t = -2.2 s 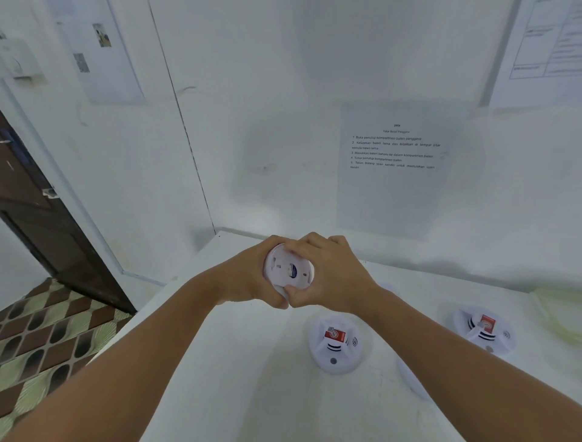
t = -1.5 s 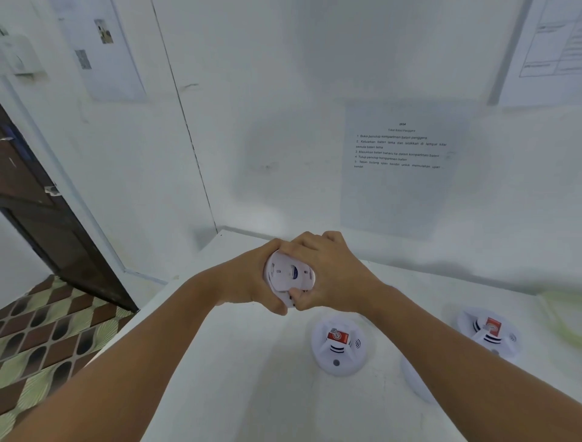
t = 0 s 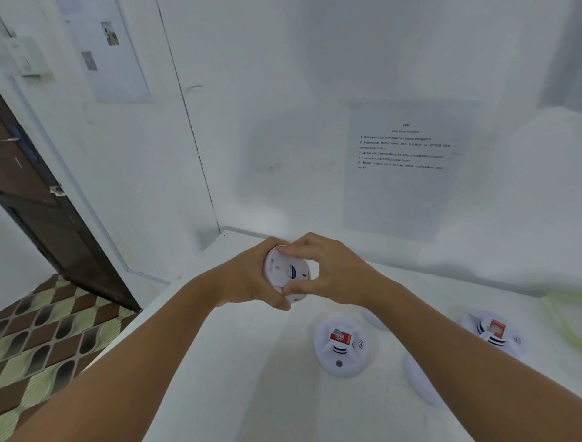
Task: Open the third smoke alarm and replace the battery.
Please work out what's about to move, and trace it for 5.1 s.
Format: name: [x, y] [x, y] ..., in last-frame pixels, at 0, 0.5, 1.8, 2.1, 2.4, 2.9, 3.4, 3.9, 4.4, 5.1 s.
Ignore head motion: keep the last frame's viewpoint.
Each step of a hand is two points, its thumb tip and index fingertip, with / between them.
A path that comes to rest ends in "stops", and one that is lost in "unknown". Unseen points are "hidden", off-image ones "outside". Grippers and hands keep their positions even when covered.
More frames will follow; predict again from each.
white round smoke alarm: [286, 272] [288, 270] [307, 267] [368, 283] [470, 309] outside outside outside outside outside
white oblong mounting plate: [289, 271] [297, 278] [325, 303] stops
blue and yellow battery: hidden hidden [326, 266] [381, 278] [471, 298] outside outside stops
blue and yellow battery: hidden hidden [317, 268] [377, 282] [477, 306] outside outside outside outside outside
left hand: [288, 309]/[295, 258] [289, 308]/[297, 260] [310, 311]/[314, 245] [373, 330]/[373, 259] [487, 363]/[470, 279] outside outside outside outside outside
right hand: [283, 286]/[276, 248] [289, 300]/[284, 260] [324, 269]/[319, 254] [385, 287]/[386, 271] [500, 309]/[490, 285] outside outside outside outside outside

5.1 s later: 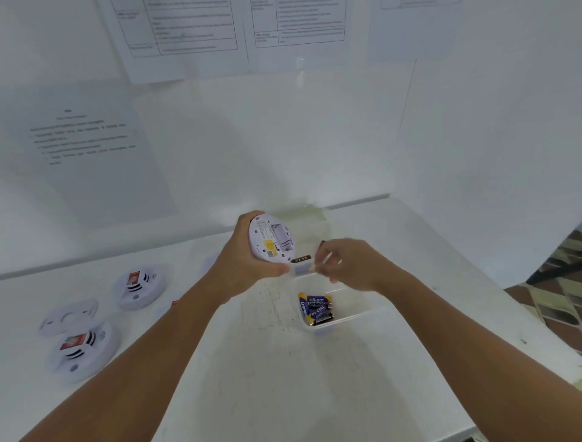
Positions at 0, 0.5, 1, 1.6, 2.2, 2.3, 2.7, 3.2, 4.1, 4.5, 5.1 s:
white round smoke alarm: [272, 240] [278, 220] [281, 220] [272, 223] [249, 234] [244, 233] [226, 229] [237, 225] [273, 215] [261, 221] [213, 236]
blue and yellow battery: [335, 245] [335, 245] [330, 244] [305, 215] [259, 224] [254, 223] [239, 228] [251, 223] [280, 212] [269, 219] [220, 231]
blue and yellow battery: hidden hidden hidden hidden hidden hidden hidden hidden [313, 259] [293, 209] [228, 232]
left hand: [290, 270]/[270, 216] [294, 250]/[275, 201] [297, 248]/[278, 202] [292, 249]/[270, 205] [265, 260]/[247, 213] [259, 261]/[241, 213] [245, 257]/[223, 210] [255, 250]/[235, 204] [291, 239]/[268, 198] [276, 247]/[257, 206] [236, 261]/[206, 218]
right hand: [317, 267]/[318, 267] [339, 239]/[332, 233] [334, 243]/[327, 239] [304, 205]/[299, 203] [251, 222]/[262, 201] [247, 219]/[255, 209] [246, 220]/[233, 212] [259, 226]/[247, 213] [319, 254]/[314, 257] [294, 215]/[287, 199] [232, 239]/[226, 230]

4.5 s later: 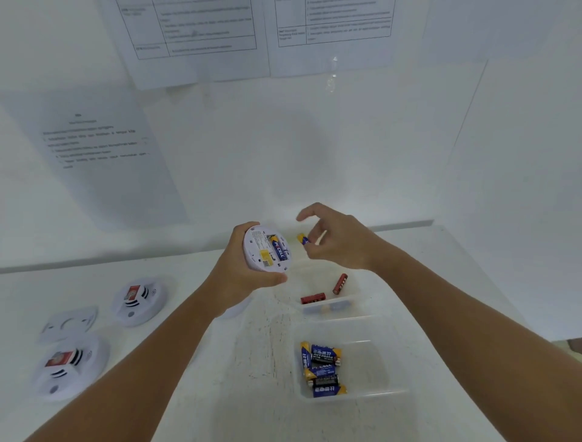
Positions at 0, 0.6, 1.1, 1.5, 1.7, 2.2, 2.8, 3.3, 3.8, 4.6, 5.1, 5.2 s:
white round smoke alarm: [267, 250] [207, 266] [88, 305] outside outside outside outside outside outside outside outside outside
white oblong mounting plate: [68, 324] [68, 324] hidden hidden hidden [51, 327] outside outside outside outside hidden hidden
blue and yellow battery: [277, 247] [216, 261] [99, 302] outside outside outside outside hidden hidden hidden hidden hidden
blue and yellow battery: [305, 241] [222, 265] [107, 298] [6, 319] outside outside outside hidden hidden hidden hidden hidden
left hand: [281, 283]/[266, 231] [229, 299]/[203, 244] [107, 347]/[92, 277] outside outside outside outside outside outside outside outside outside
right hand: [305, 247]/[299, 228] [224, 275]/[221, 261] [105, 322]/[120, 271] outside/[41, 272] outside/[9, 275] [42, 342]/[62, 320] outside outside outside outside outside [18, 278]/[10, 262]

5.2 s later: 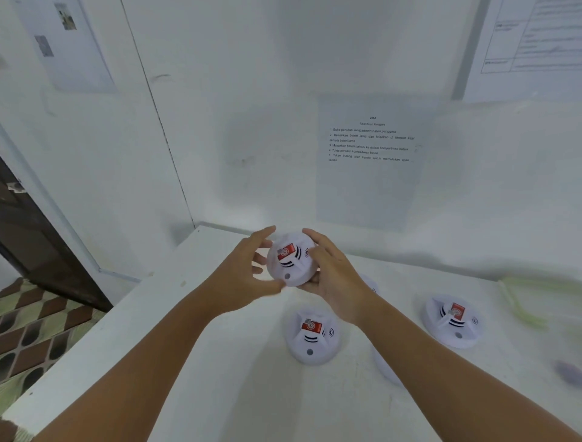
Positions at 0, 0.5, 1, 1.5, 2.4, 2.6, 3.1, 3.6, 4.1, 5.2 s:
white round smoke alarm: [292, 259] [288, 256] [290, 272] stops
left hand: [284, 279]/[275, 229] [274, 256]/[276, 234] [278, 271]/[282, 251] stops
right hand: [308, 248]/[300, 232] [290, 272]/[302, 235] [288, 285]/[305, 246] [288, 287]/[302, 249] [288, 286]/[302, 249] [289, 285]/[303, 248] [295, 282]/[305, 249] stops

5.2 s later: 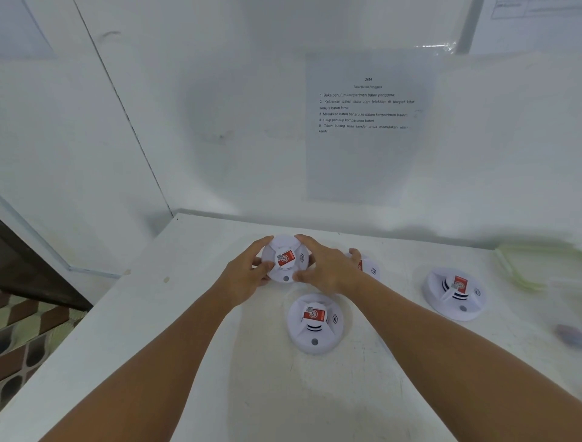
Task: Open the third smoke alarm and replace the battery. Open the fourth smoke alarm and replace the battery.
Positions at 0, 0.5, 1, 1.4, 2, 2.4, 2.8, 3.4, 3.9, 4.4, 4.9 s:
white round smoke alarm: [365, 271] [365, 271] [365, 271] [365, 271] [361, 273] [360, 235] [349, 234] [349, 241] [346, 243] [340, 239] [337, 241]
white oblong mounting plate: hidden hidden hidden hidden hidden hidden [349, 234] [347, 241] [345, 241] [339, 238] [340, 245]
left hand: [272, 260]/[273, 237] [272, 260]/[273, 238] [268, 259]/[266, 247] [259, 256]/[254, 244] [365, 301]/[364, 249] [378, 260]/[354, 213] [367, 266]/[342, 202] [359, 281]/[343, 205] [348, 278]/[349, 217] [346, 277]/[341, 211] [343, 280]/[343, 214]
right hand: [293, 269]/[299, 233] [294, 270]/[299, 234] [287, 272]/[296, 237] [297, 260]/[303, 244] [382, 254]/[375, 263] [386, 213]/[368, 221] [358, 227]/[352, 213] [354, 257]/[347, 216] [350, 264]/[341, 217] [343, 253]/[336, 211] [344, 266]/[331, 221]

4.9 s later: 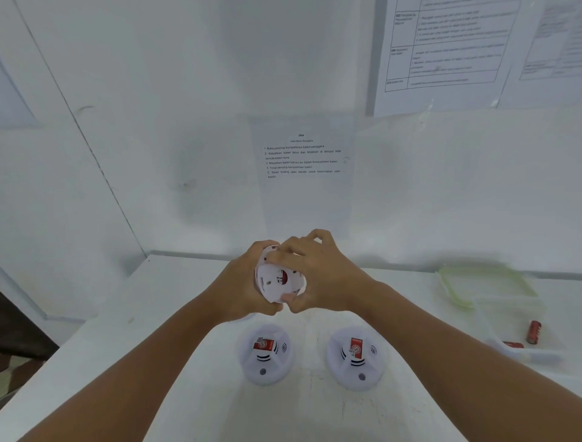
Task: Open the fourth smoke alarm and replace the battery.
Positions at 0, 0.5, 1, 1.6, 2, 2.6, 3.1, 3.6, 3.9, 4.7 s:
white round smoke alarm: [278, 273] [264, 270] [284, 274] [385, 290] [492, 332] [499, 344] [480, 332] [496, 323] [492, 304] [477, 277]
white oblong mounting plate: [282, 277] [313, 296] [310, 313] stops
black and silver battery: hidden [276, 270] [296, 274] [409, 287] [579, 340] outside stops
red battery: hidden [271, 270] [295, 273] [384, 283] [474, 322] [485, 335] [476, 328] [522, 349] [545, 408] [545, 408]
left hand: [283, 309]/[283, 249] [265, 304]/[261, 245] [295, 313]/[284, 249] [406, 332]/[381, 262] [522, 390]/[484, 301] [517, 402]/[496, 310] [487, 383]/[486, 307] [512, 374]/[498, 291] [506, 351]/[490, 273] [490, 316]/[473, 249]
right hand: [281, 296]/[270, 256] [305, 308]/[308, 279] [301, 274]/[298, 260] [408, 287]/[403, 268] [555, 328]/[562, 320] [533, 367]/[511, 335] [513, 364]/[491, 328] [547, 367]/[542, 344] [567, 385]/[562, 379] [508, 338]/[506, 323]

